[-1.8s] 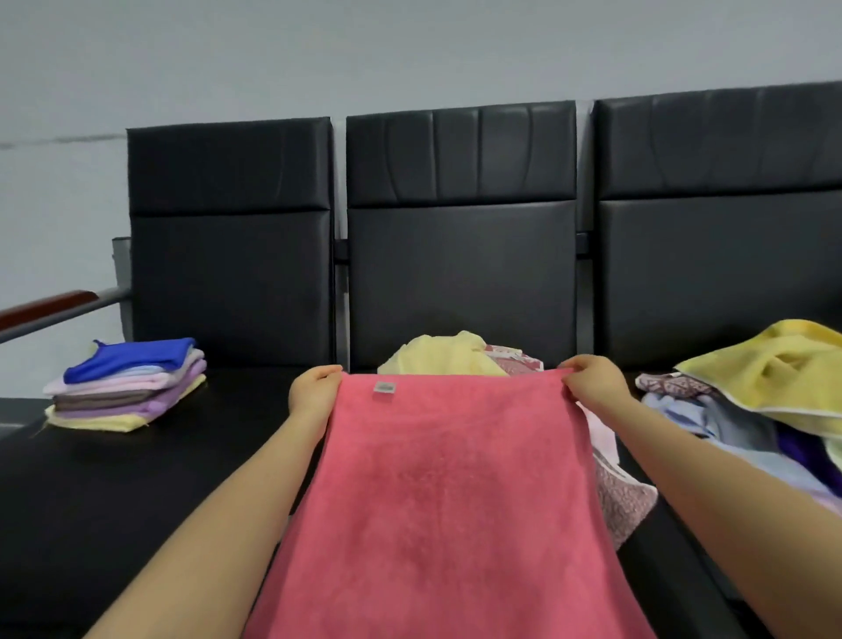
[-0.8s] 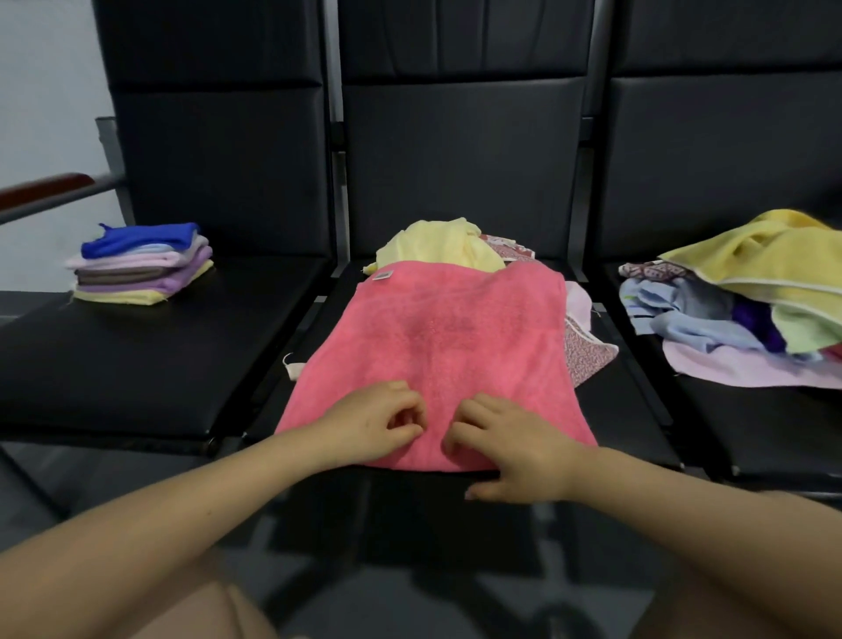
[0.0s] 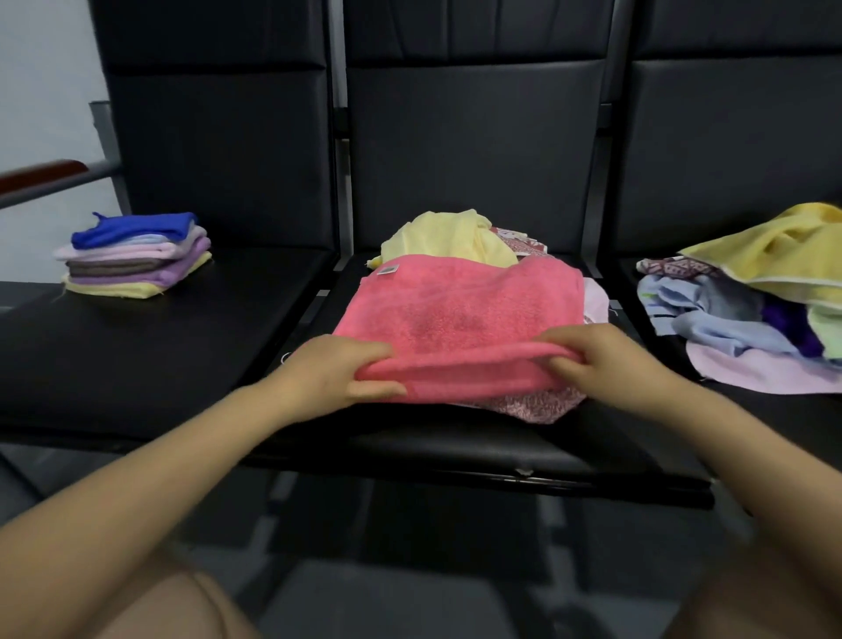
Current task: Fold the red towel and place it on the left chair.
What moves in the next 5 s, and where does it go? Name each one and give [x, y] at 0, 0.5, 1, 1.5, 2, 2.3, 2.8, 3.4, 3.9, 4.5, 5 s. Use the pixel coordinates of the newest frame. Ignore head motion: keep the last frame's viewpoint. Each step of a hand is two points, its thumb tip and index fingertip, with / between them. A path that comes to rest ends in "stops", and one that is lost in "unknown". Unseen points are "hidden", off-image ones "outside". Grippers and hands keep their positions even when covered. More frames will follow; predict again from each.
red towel: [460, 329] [459, 332] [461, 333] [464, 386] [454, 350] [464, 338] [472, 341] [470, 342] [467, 342] [472, 310] [470, 344]
left hand: [409, 391]/[371, 381] [352, 345]/[355, 357] [348, 374]/[321, 379] [328, 379]/[342, 382] [319, 297]/[330, 302] [355, 269]/[361, 277] [362, 295]/[343, 290] [354, 331]/[347, 340] [357, 314]/[355, 315] [346, 281]/[340, 280] [344, 347]/[354, 344]
right hand: [545, 359]/[525, 361] [551, 350]/[565, 372] [578, 299]/[564, 299] [574, 384]/[561, 408] [588, 272]/[578, 273] [579, 267]/[570, 278] [589, 278]/[589, 271] [569, 315]/[561, 322] [555, 334]/[561, 339] [596, 240]/[578, 246] [575, 291]/[571, 305]

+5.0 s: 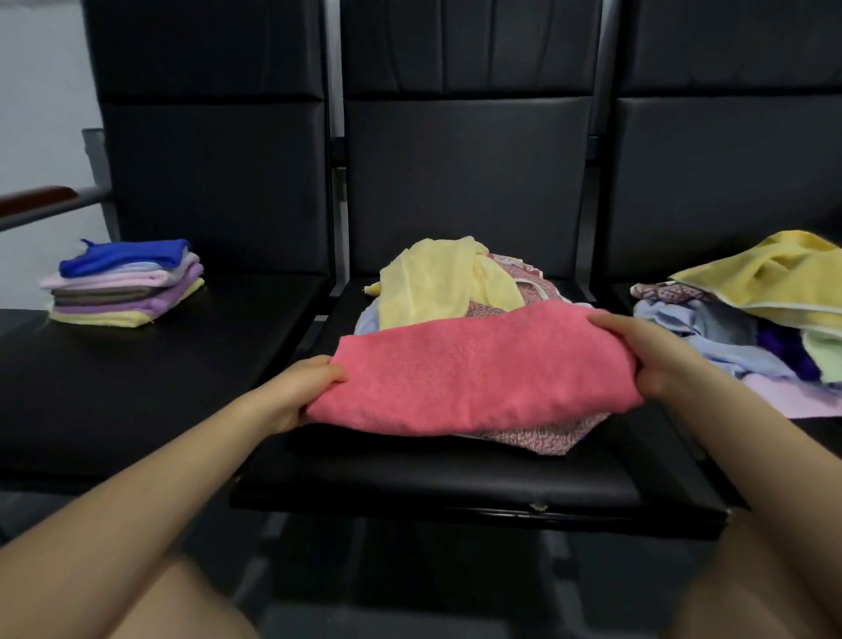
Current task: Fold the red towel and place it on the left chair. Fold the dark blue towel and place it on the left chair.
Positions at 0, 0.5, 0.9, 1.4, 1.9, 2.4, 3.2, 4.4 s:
red towel: [476, 373] [424, 387] [447, 386] [399, 377] [395, 386] [357, 304] [207, 307] [141, 250]
left hand: [347, 377]/[356, 374] [346, 345]/[359, 348] [427, 341]/[427, 357] [356, 324]/[365, 324] [341, 371]/[351, 382] [299, 293]/[326, 307] [110, 288]/[99, 280] [287, 246]/[298, 262]
right hand: [580, 319]/[576, 333] [440, 324]/[439, 334] [485, 345]/[492, 321] [446, 356]/[462, 326] [413, 359]/[419, 376] [333, 247]/[329, 256] [186, 247]/[179, 251] [351, 234]/[345, 246]

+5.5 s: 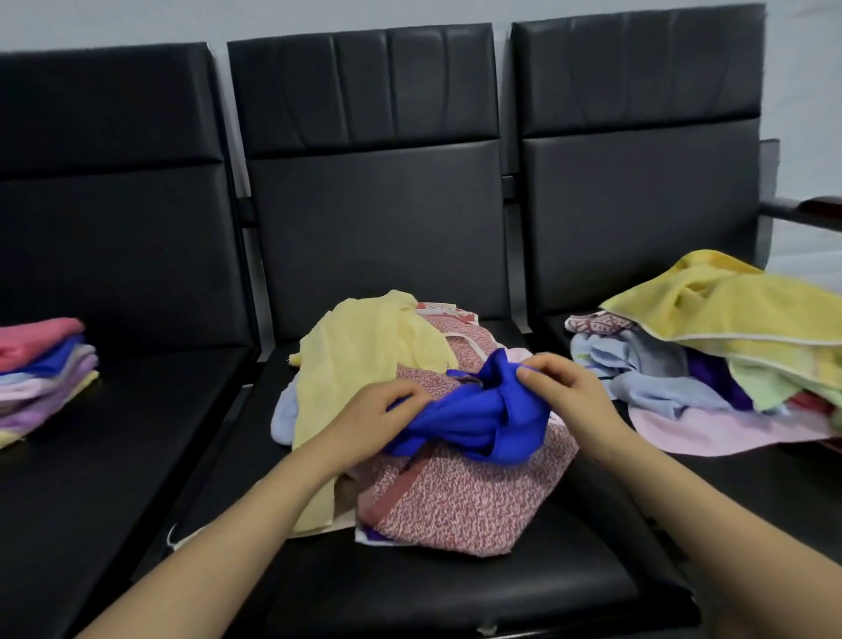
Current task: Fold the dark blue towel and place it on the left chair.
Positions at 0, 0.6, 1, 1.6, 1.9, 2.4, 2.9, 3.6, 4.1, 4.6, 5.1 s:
dark blue towel: [476, 416] [432, 453] [441, 436] [460, 458] [465, 435] [461, 410] [407, 314] [423, 446] [425, 474] [412, 479] [406, 465]
left hand: [431, 397]/[429, 413] [406, 386]/[370, 419] [399, 380]/[411, 374] [448, 445]/[413, 446] [446, 410]/[448, 405] [367, 311]/[390, 317] [207, 141]/[221, 114] [284, 310]/[290, 313] [333, 349]/[327, 339] [411, 585]/[401, 581] [418, 630]/[410, 592]
right hand: [518, 372]/[514, 380] [531, 373]/[524, 399] [556, 371]/[544, 361] [546, 398]/[542, 398] [566, 365]/[556, 366] [593, 317]/[574, 313] [628, 58]/[579, 77] [522, 314]/[524, 317] [498, 339]/[501, 329] [454, 602]/[466, 577] [440, 592]/[444, 590]

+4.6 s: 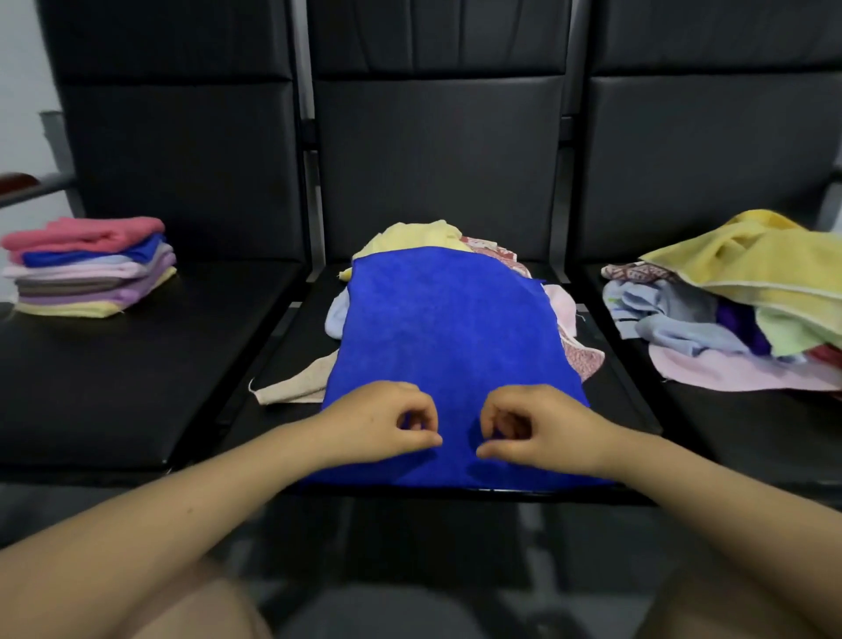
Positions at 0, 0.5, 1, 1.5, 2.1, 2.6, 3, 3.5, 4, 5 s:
dark blue towel: [450, 362] [445, 353] [454, 333] [456, 331] [459, 366] [453, 362] [452, 359] [451, 358] [455, 357] [409, 356]
left hand: [441, 439]/[433, 436] [444, 469]/[439, 447] [406, 372]/[386, 381] [336, 330]/[353, 344] [346, 293]/[359, 305] [356, 296]/[344, 303] [346, 321]/[340, 328] [361, 320]/[352, 335] [357, 321]/[347, 327] [335, 308]/[348, 309]
right hand: [475, 452]/[487, 438] [464, 448]/[466, 449] [527, 366]/[525, 375] [580, 341]/[568, 361] [561, 302]/[553, 313] [578, 318]/[576, 335] [560, 325]/[562, 340] [538, 337]/[565, 355] [568, 341]/[574, 352] [442, 287]/[440, 296]

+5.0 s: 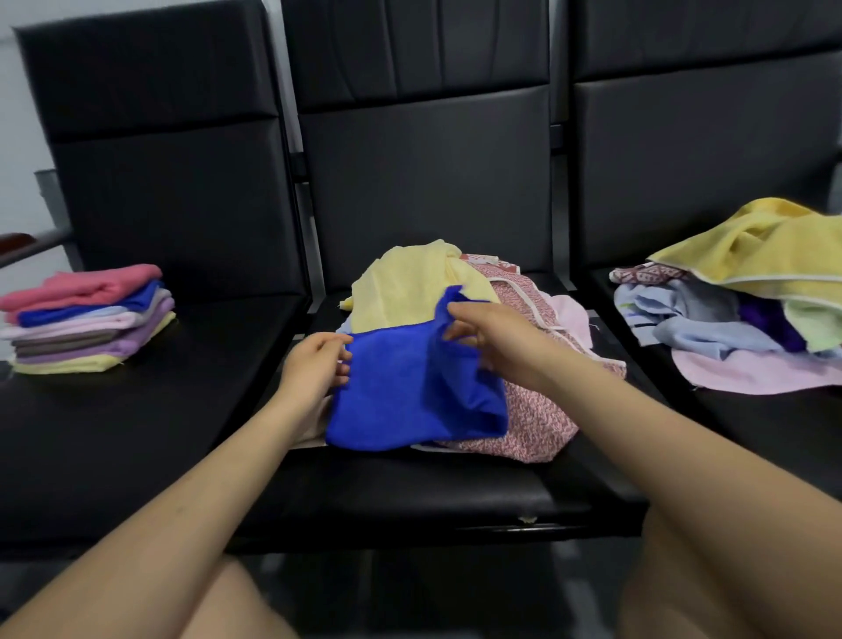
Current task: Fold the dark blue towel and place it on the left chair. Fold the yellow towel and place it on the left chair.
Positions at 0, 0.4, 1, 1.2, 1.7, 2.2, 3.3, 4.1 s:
dark blue towel: [418, 385] [434, 382] [399, 382] [399, 383] [394, 379] [295, 312] [69, 276] [75, 281]
left hand: [336, 342]/[351, 341] [414, 354]/[406, 374] [355, 346]/[355, 348] [356, 379]/[341, 367] [369, 359]/[365, 364] [270, 324]/[293, 326] [38, 277]/[29, 277] [357, 344]/[361, 345]
right hand: [446, 311]/[445, 321] [490, 351]/[493, 350] [448, 363]/[456, 349] [446, 367]/[457, 349] [412, 361]/[422, 367] [303, 268]/[289, 273] [140, 285]/[140, 284] [516, 330]/[503, 342]

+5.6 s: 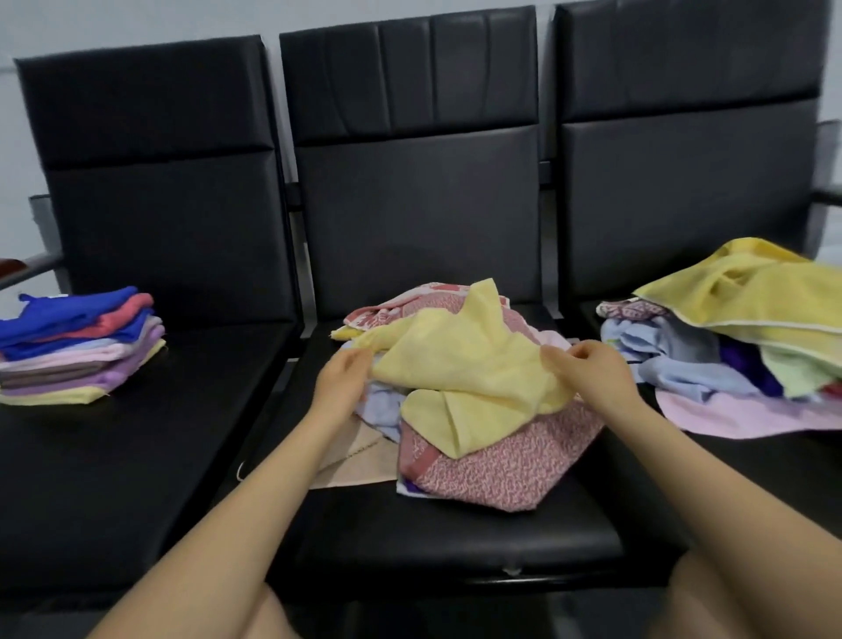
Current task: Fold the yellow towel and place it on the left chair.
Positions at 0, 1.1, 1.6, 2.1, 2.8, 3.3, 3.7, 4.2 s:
pale yellow towel: [467, 372] [422, 396] [456, 468] [458, 467] [439, 459] [447, 477] [430, 466] [445, 486]
left hand: [367, 348]/[370, 351] [308, 378]/[324, 378] [381, 367]/[398, 392] [459, 343]/[457, 359] [373, 360]/[388, 376] [548, 361]/[545, 369] [341, 313]/[357, 316] [303, 375]/[312, 389]
right hand: [542, 348]/[569, 371] [511, 311]/[496, 311] [500, 359]/[501, 391] [545, 342]/[530, 329] [535, 371]/[532, 376] [596, 370]/[584, 379] [436, 397]/[433, 370] [368, 369]/[368, 351]

